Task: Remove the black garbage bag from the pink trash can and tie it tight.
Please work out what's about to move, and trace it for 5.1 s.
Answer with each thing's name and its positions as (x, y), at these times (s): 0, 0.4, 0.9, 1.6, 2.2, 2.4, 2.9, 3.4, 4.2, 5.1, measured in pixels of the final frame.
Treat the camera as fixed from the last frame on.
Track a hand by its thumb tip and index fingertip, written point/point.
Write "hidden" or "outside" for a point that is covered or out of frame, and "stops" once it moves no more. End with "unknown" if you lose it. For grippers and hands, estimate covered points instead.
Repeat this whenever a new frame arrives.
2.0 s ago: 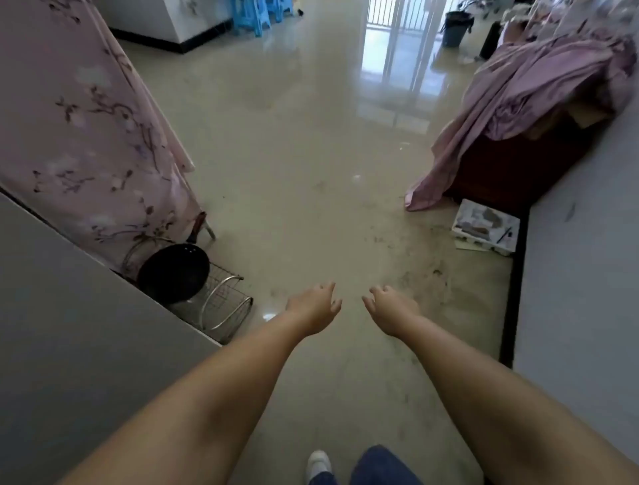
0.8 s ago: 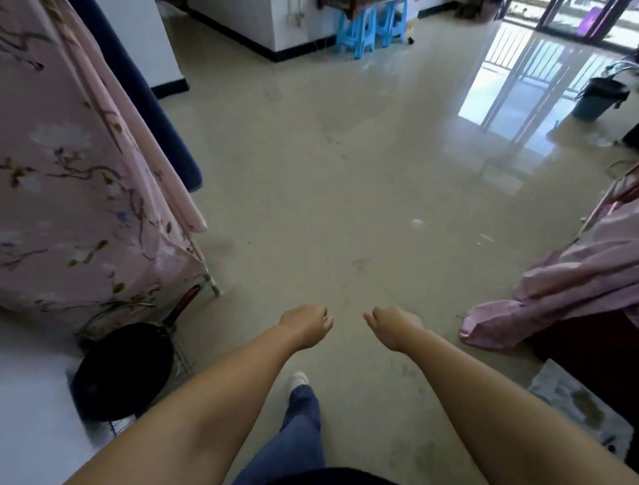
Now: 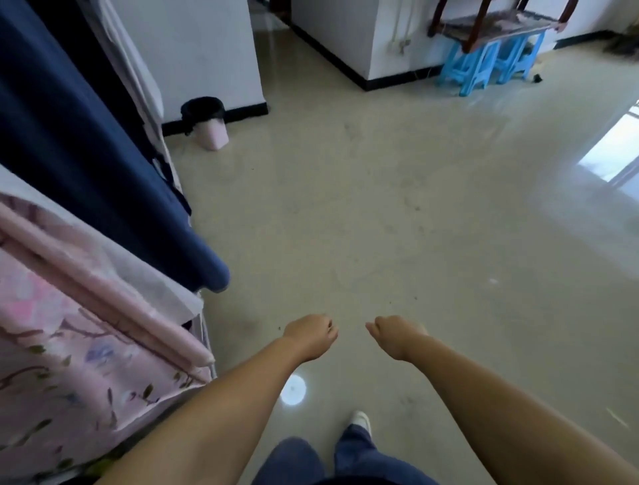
left hand: (333, 323)/(323, 333) (302, 219)/(299, 229) (267, 129)/(264, 139) (235, 77)/(233, 87) (208, 57)/(206, 59) (205, 58)/(205, 61) (200, 108)/(202, 116) (187, 113)/(192, 119) (191, 118)/(195, 119) (192, 109)/(191, 111)
right hand: (368, 320)/(379, 329) (332, 210)/(342, 219) (295, 124)/(304, 134) (256, 71)/(264, 79) (229, 50)/(236, 58) (224, 51)/(231, 58) (221, 100)/(226, 106) (217, 106)/(221, 113) (221, 107)/(223, 109) (223, 103)/(224, 102)

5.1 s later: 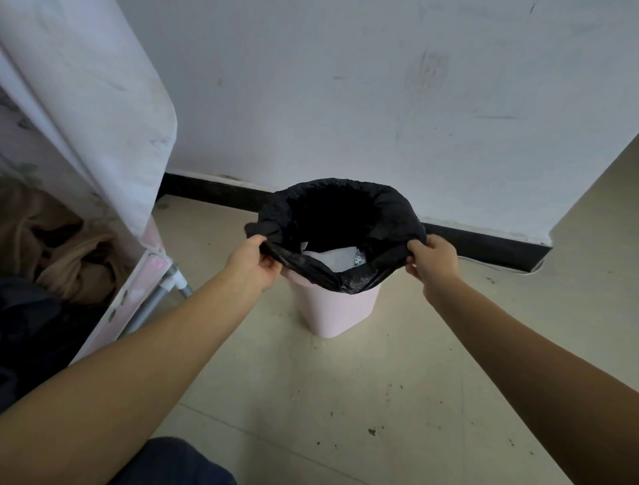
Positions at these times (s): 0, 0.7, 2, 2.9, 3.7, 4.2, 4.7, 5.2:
black garbage bag: (337, 235) (343, 234) (352, 252) (325, 263) (321, 240) (331, 268) (345, 208) (429, 216)
pink trash can: (335, 292) (335, 292) (363, 297) (337, 300) (330, 288) (329, 282) (331, 292) (309, 233)
left hand: (272, 234)/(275, 234) (314, 215)/(323, 210) (324, 232)/(332, 223) (276, 236)/(272, 246) (263, 199)/(271, 196) (342, 233)/(358, 230) (270, 258)/(273, 251) (285, 234)/(267, 228)
right hand: (409, 247)/(410, 252) (369, 259)/(352, 259) (375, 246)/(363, 246) (363, 243)/(351, 229) (357, 251)/(350, 257) (343, 253)/(332, 239) (393, 156)/(383, 151) (476, 163)/(467, 153)

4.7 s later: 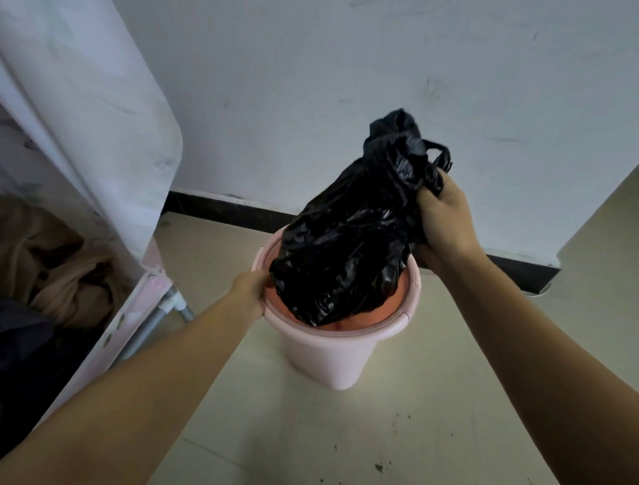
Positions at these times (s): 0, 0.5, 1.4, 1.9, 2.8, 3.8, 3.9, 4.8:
black garbage bag: (354, 232) (442, 242) (416, 344) (408, 323) (408, 327) (416, 329) (412, 335) (399, 359)
pink trash can: (335, 315) (313, 253) stops
left hand: (273, 280)/(277, 272) (289, 254)/(271, 248) (364, 244)/(365, 253) (320, 222)/(332, 219) (342, 225)/(355, 231) (377, 218)/(396, 214) (388, 226)/(403, 221) (378, 247)/(379, 250)
right hand: (403, 180)/(394, 175) (490, 188)/(481, 178) (462, 283)/(466, 271) (526, 273)/(525, 269) (501, 308)/(504, 314) (479, 210)/(471, 195) (432, 247)/(430, 205) (413, 273)/(396, 296)

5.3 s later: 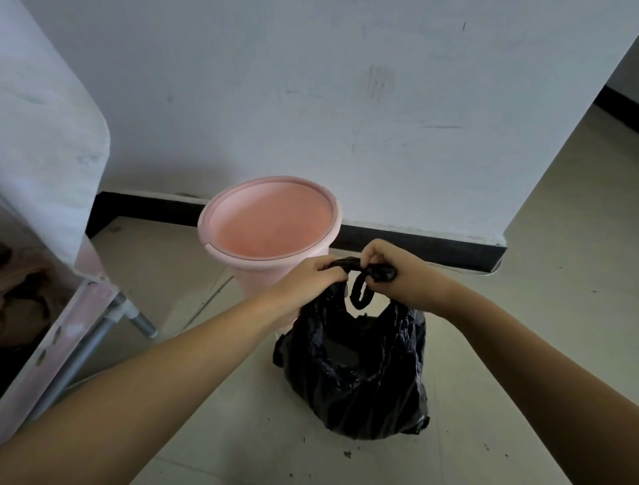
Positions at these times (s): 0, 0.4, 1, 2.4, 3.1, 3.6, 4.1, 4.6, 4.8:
black garbage bag: (357, 362) (330, 366) (326, 365) (337, 381) (335, 367) (334, 325) hidden hidden hidden
left hand: (346, 274)/(354, 276) (352, 276)/(365, 285) (256, 318)/(256, 327) (351, 300)/(347, 309) (342, 333)/(320, 338) (332, 242)/(292, 266) unknown
right hand: (366, 279)/(360, 271) (360, 274)/(362, 261) (428, 311)/(426, 341) (356, 284)/(363, 302) (367, 329)/(375, 338) (386, 236)/(404, 259) unknown

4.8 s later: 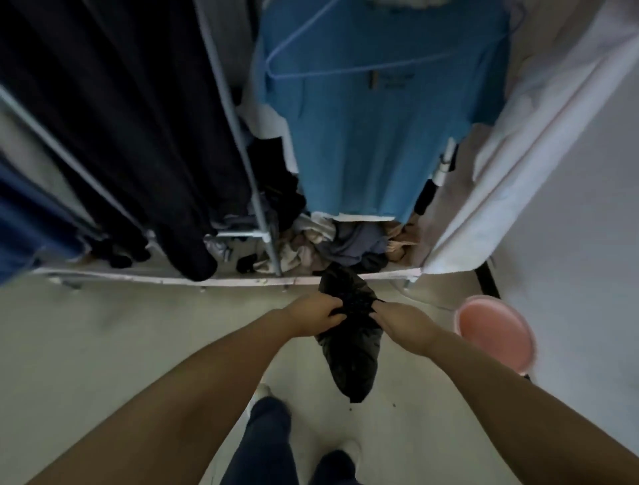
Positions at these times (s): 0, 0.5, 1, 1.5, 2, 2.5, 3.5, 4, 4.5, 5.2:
black garbage bag: (349, 335) (194, 428) outside outside outside outside outside outside outside outside
left hand: (344, 315)/(332, 319) (100, 442)/(92, 454) outside outside outside outside outside outside outside outside
right hand: (371, 312)/(379, 319) (129, 410)/(148, 402) outside outside outside outside outside outside outside outside

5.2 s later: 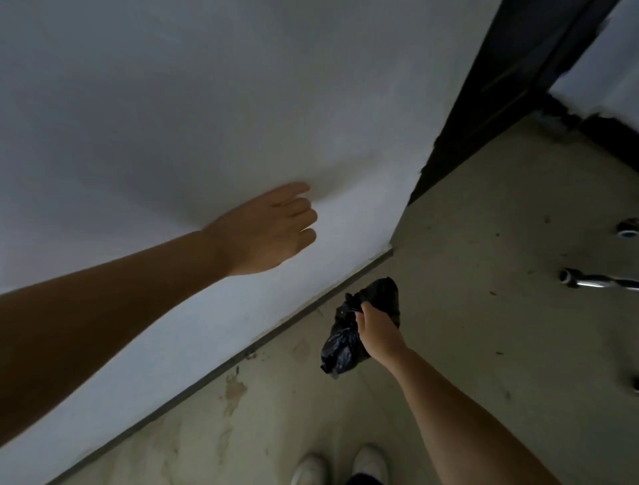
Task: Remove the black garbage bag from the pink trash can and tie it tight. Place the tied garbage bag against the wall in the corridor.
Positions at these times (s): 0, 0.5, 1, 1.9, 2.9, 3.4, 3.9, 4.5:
left hand: (288, 227)/(277, 234) (285, 230)/(275, 236) (314, 297)/(332, 280) unknown
right hand: (357, 309)/(359, 318) (365, 318)/(370, 305) (388, 287)/(404, 305) unknown

